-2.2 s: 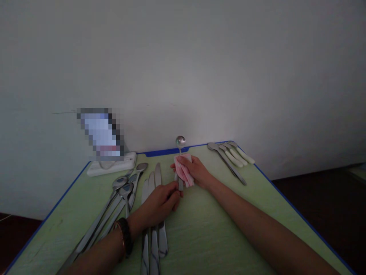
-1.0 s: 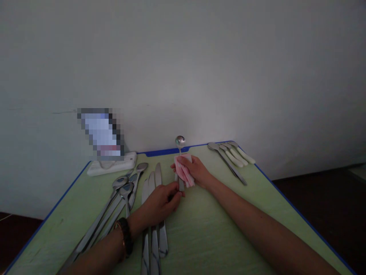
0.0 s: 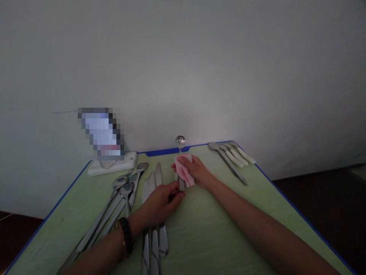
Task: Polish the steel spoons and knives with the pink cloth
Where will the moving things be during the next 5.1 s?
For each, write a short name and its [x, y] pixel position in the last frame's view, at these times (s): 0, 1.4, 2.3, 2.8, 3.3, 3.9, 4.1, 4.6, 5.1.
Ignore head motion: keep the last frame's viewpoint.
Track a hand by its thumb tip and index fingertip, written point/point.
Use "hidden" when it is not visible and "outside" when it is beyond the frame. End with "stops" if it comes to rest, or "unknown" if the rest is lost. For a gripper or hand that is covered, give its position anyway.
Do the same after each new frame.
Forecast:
steel spoon: [181, 163] [181, 164] [180, 163] [184, 174] stops
pink and white cloth: [184, 170] [184, 171] [184, 171] [188, 162] [187, 164] [188, 165] stops
left hand: [182, 194]/[178, 200] [182, 194]/[177, 200] [184, 191]/[178, 200] [181, 196]/[174, 203] [181, 201]/[174, 206] [181, 201]/[176, 204] [183, 199]/[176, 204] [188, 210]/[179, 207] [190, 212]/[179, 207]
right hand: [179, 157]/[176, 163] [178, 157]/[175, 162] [178, 158]/[174, 164] [191, 145]/[183, 151] [186, 149]/[181, 153] [184, 153]/[179, 155] stops

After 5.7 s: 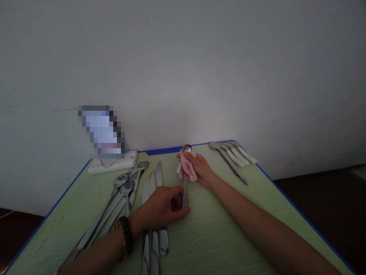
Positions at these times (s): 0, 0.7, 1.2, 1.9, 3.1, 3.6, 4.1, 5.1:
steel spoon: [186, 176] [185, 175] [179, 165] [185, 158] hidden hidden hidden [171, 148]
pink and white cloth: [188, 166] [189, 162] [190, 160] [191, 158] [172, 151] [179, 148] [176, 153] [204, 148]
left hand: [187, 210]/[179, 207] [182, 198]/[177, 201] [163, 176]/[166, 190] [173, 174]/[175, 188] [162, 139]/[159, 165] [165, 138]/[153, 166] [165, 144]/[152, 169] [137, 146]/[136, 144]
right hand: [183, 153]/[178, 156] [190, 147]/[185, 152] [191, 145]/[187, 150] [192, 139]/[189, 149] [164, 154]/[167, 154] [164, 154]/[171, 154] [161, 161]/[167, 160] [184, 153]/[187, 153]

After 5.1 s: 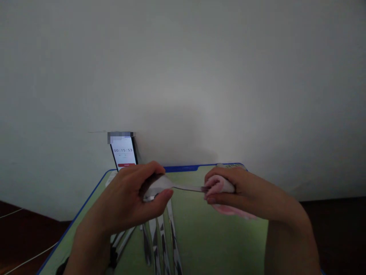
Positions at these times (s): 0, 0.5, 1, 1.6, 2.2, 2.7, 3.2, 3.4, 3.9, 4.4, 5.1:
steel spoon: [193, 189] [190, 192] [190, 191] [173, 176] [178, 188] [186, 198] [183, 192] [182, 192] [183, 205] [184, 202] [167, 200]
pink and white cloth: [222, 192] [207, 202] [212, 198] [192, 173] [199, 200] [212, 213] [211, 203] [216, 200] [206, 219] [207, 215] [206, 216]
left hand: [167, 186]/[163, 181] [180, 185]/[173, 194] [168, 181]/[163, 191] [161, 169]/[155, 189] [160, 174]/[149, 197] [166, 181]/[148, 206] [154, 182]/[151, 193] [147, 183]/[149, 193] [171, 197]/[168, 210] [175, 191]/[169, 207] [182, 195]/[176, 203]
right hand: [205, 196]/[205, 192] [191, 202]/[191, 200] [198, 199]/[196, 199] [177, 185]/[188, 171] [190, 198]/[195, 201] [200, 210]/[208, 218] [202, 201]/[200, 202] [210, 199]/[195, 194] [196, 218]/[205, 219] [196, 214]/[204, 218] [197, 213]/[204, 218]

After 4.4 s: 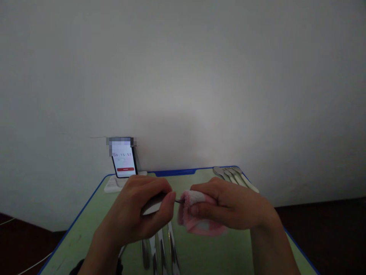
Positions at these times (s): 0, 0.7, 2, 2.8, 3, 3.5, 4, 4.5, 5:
steel spoon: [179, 202] [165, 200] [170, 199] [169, 199] [181, 197] [179, 194] [177, 191] [178, 185] [170, 176]
pink and white cloth: [199, 213] [198, 213] [197, 212] [198, 211] [202, 207] [204, 202] [190, 197] [193, 187] [196, 173]
left hand: [171, 192]/[166, 207] [177, 195]/[172, 203] [178, 202]/[181, 198] [177, 199]/[185, 197] [177, 198]/[186, 194] [172, 197]/[176, 196] [175, 194]/[177, 192] [172, 192]/[172, 189] [161, 182]/[161, 181]
right hand: [189, 212]/[197, 216] [190, 210]/[196, 217] [188, 211]/[195, 214] [188, 210]/[194, 214] [193, 208]/[194, 206] [203, 186]/[189, 190] [189, 190]/[179, 187] [191, 186]/[188, 176] [198, 180]/[194, 150]

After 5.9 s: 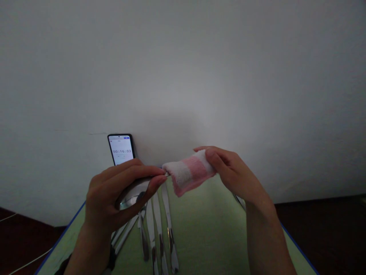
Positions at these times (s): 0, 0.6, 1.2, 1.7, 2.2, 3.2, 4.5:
steel spoon: [166, 174] [166, 175] [171, 184] [167, 197] [168, 189] [176, 193] [180, 182]
pink and white cloth: [190, 172] [183, 168] [193, 186] [187, 193] [189, 195] [196, 213] [198, 211]
left hand: [163, 178]/[162, 176] [164, 180]/[164, 176] [166, 188]/[161, 187] [172, 196]/[167, 188] [172, 194]/[171, 182] [167, 195]/[169, 187] [165, 190]/[168, 164]
right hand: [205, 150]/[193, 155] [196, 165]/[188, 153] [191, 187]/[193, 180] [180, 204]/[179, 199] [175, 199]/[178, 195] [179, 199]/[188, 205] [186, 193]/[188, 197]

